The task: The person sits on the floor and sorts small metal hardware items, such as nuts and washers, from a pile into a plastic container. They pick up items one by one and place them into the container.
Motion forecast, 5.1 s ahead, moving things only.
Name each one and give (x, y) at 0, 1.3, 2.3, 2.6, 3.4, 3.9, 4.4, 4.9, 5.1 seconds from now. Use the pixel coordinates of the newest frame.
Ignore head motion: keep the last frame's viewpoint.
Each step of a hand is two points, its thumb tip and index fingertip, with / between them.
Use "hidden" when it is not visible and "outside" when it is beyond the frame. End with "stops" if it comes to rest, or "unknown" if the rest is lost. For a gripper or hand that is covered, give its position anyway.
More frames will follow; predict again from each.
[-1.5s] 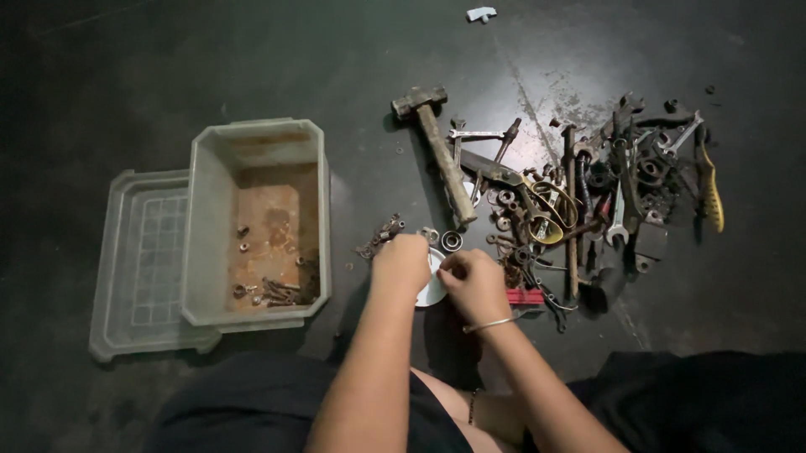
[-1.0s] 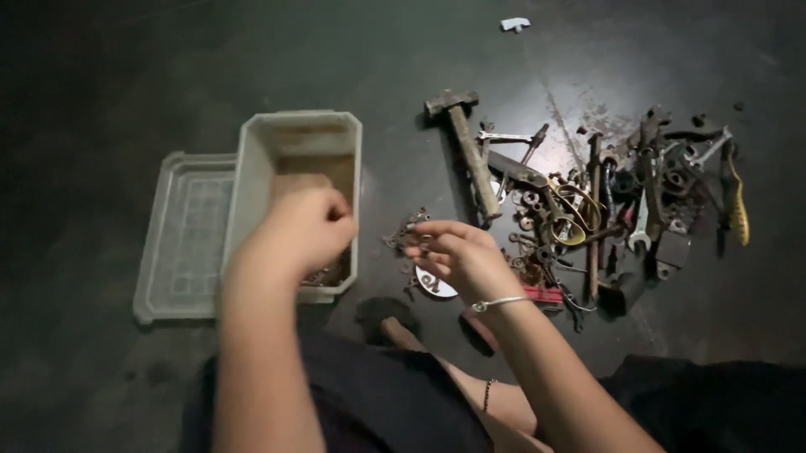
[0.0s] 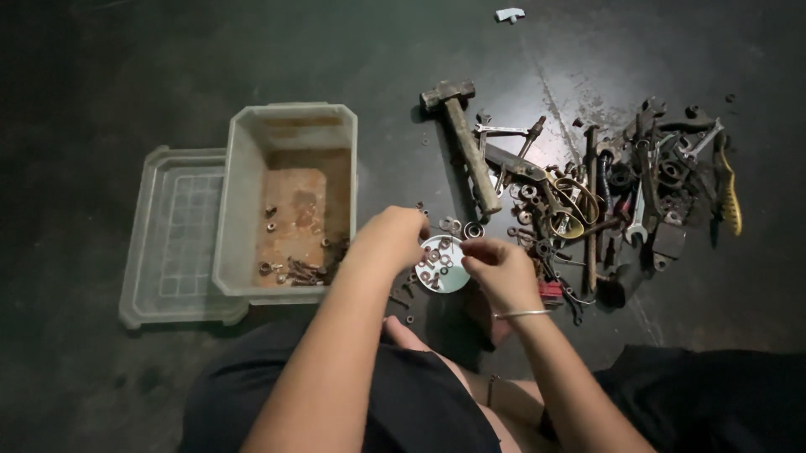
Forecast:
small bunch of metal nuts: hidden hidden hidden hidden hidden hidden (427, 223) (438, 232) (406, 244)
left hand: (421, 255)/(429, 235) (436, 248)/(435, 233) (317, 248)/(323, 226) (361, 220)/(369, 193) (401, 219)/(408, 197) (431, 228)/(429, 218) (356, 231)/(350, 214) (346, 252)/(338, 239) (338, 252)/(332, 231)
right hand: (464, 260)/(461, 246) (464, 252)/(461, 244) (383, 241)/(367, 224) (442, 209)/(435, 192) (431, 239)/(429, 228) (450, 229)/(440, 221) (429, 233)/(428, 211) (450, 231)/(445, 225) (417, 241)/(410, 233)

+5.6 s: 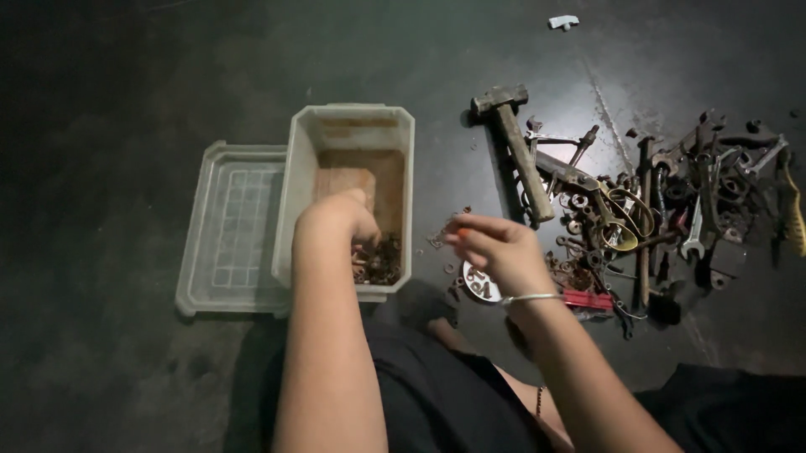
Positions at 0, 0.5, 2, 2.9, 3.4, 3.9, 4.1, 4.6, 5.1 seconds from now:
left hand: (369, 244)/(363, 228) (395, 194)/(397, 178) (374, 244)/(380, 236) (421, 218)/(423, 198) (418, 219)/(419, 206) (376, 242)/(383, 241) (377, 238)/(384, 231) (394, 234)/(399, 223) (421, 218)/(431, 206)
right hand: (465, 234)/(457, 221) (465, 232)/(458, 213) (416, 253)/(402, 242) (459, 228)/(450, 218) (450, 228)/(444, 218) (446, 237)/(443, 222) (482, 228)/(479, 216) (471, 233)/(467, 226) (484, 223)/(476, 218)

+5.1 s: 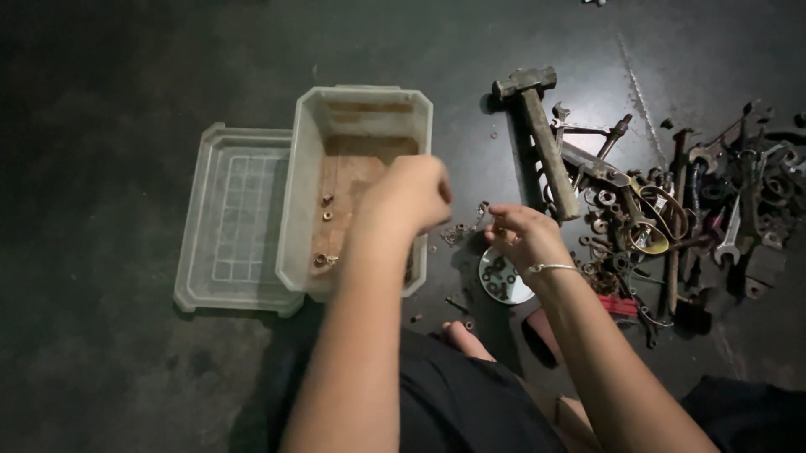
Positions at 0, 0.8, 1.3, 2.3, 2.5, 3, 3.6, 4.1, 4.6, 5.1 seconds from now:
round ball bearing: (544, 233) (544, 233) (544, 233) (544, 233) (544, 233) (544, 233) (532, 229) (541, 229) (506, 262) (398, 248)
left hand: (439, 212)/(449, 199) (459, 218)/(463, 214) (448, 224)/(457, 210) (479, 265)/(483, 248) (474, 248)/(478, 238) (458, 251)/(464, 245) (463, 253)/(466, 253) (462, 252)/(464, 251) (483, 255)/(476, 247) (382, 236)/(394, 227)
right hand: (503, 216)/(495, 210) (470, 232)/(473, 225) (477, 220)/(475, 213) (477, 278)/(473, 264) (485, 279)/(471, 268) (534, 262)/(535, 249) (517, 232)/(545, 219) (530, 231)/(545, 224) (521, 256)/(492, 240) (452, 258)/(403, 221)

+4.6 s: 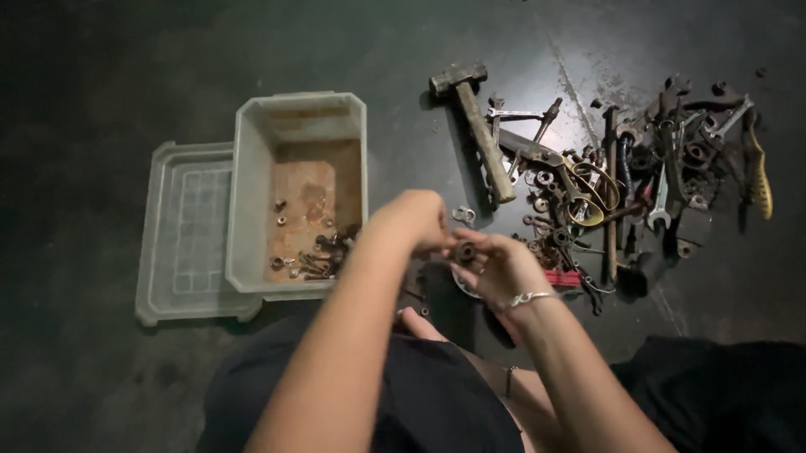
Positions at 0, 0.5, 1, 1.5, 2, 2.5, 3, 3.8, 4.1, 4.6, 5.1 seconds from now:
round ball bearing: (466, 252) (352, 245) (347, 253) stops
left hand: (444, 247)/(438, 240) (339, 235)/(352, 225) (359, 228)/(363, 220) (376, 232)/(378, 217) (392, 224)/(400, 212) (395, 223)/(406, 211) (425, 224)/(435, 207) (439, 237)/(444, 235) (440, 254)/(445, 235) (337, 236)/(331, 224) (419, 210)/(428, 201)
right hand: (479, 244)/(454, 232) (402, 251)/(359, 219) (436, 301)/(412, 273) (414, 285)/(403, 273) (417, 278)/(410, 267) (410, 245)/(400, 235) (454, 236)/(456, 214) (453, 277)/(439, 263) (456, 278)/(450, 261) (366, 231)/(358, 219) (441, 243)/(441, 233)

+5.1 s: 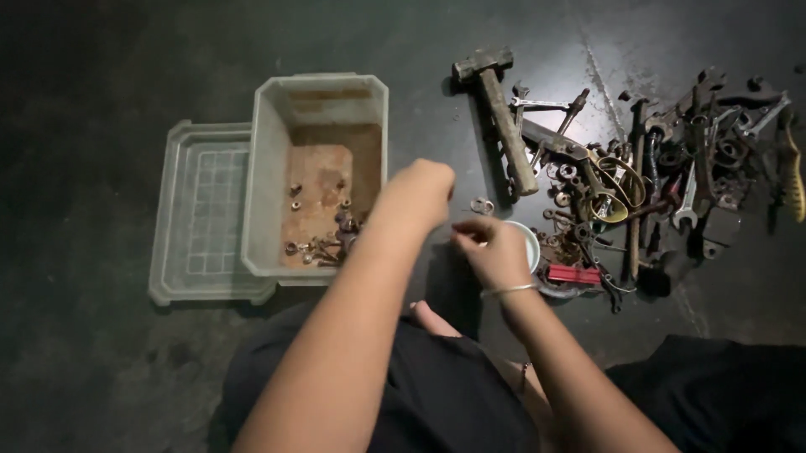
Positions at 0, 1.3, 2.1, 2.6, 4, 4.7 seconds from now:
left hand: (434, 203)/(443, 193) (423, 222)/(428, 214) (416, 216)/(416, 206) (416, 219)/(419, 210) (421, 212)/(421, 215) (418, 227)/(421, 214)
right hand: (455, 237)/(455, 226) (449, 247)/(450, 241) (480, 258)/(478, 238) (476, 254)/(479, 244) (470, 227)/(463, 228) (501, 250)/(495, 247)

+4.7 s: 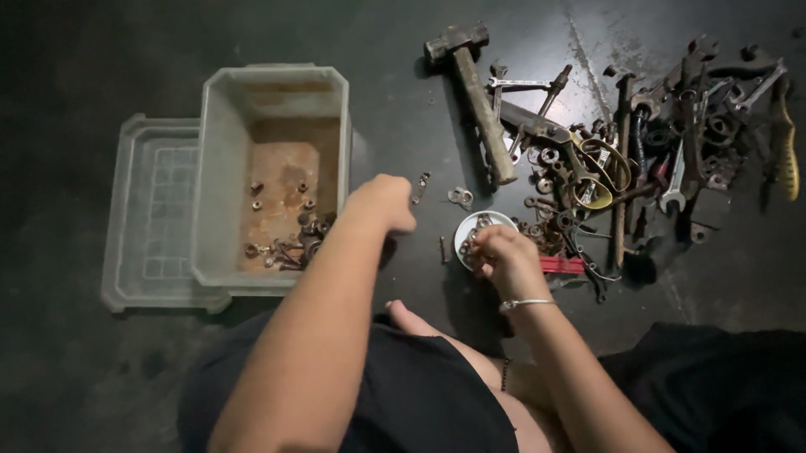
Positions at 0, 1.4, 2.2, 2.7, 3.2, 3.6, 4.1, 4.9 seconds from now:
left hand: (396, 224)/(399, 209) (436, 233)/(431, 246) (269, 203)/(275, 206) (302, 195)/(307, 189) (437, 205)/(443, 195) (435, 227)/(444, 225) (435, 232)/(441, 233) (435, 236)/(440, 237)
right hand: (482, 243)/(476, 241) (436, 260)/(439, 246) (278, 260)/(270, 222) (313, 254)/(296, 231) (484, 238)/(482, 217) (491, 232)/(486, 214) (493, 227)/(496, 213) (493, 248)/(493, 236)

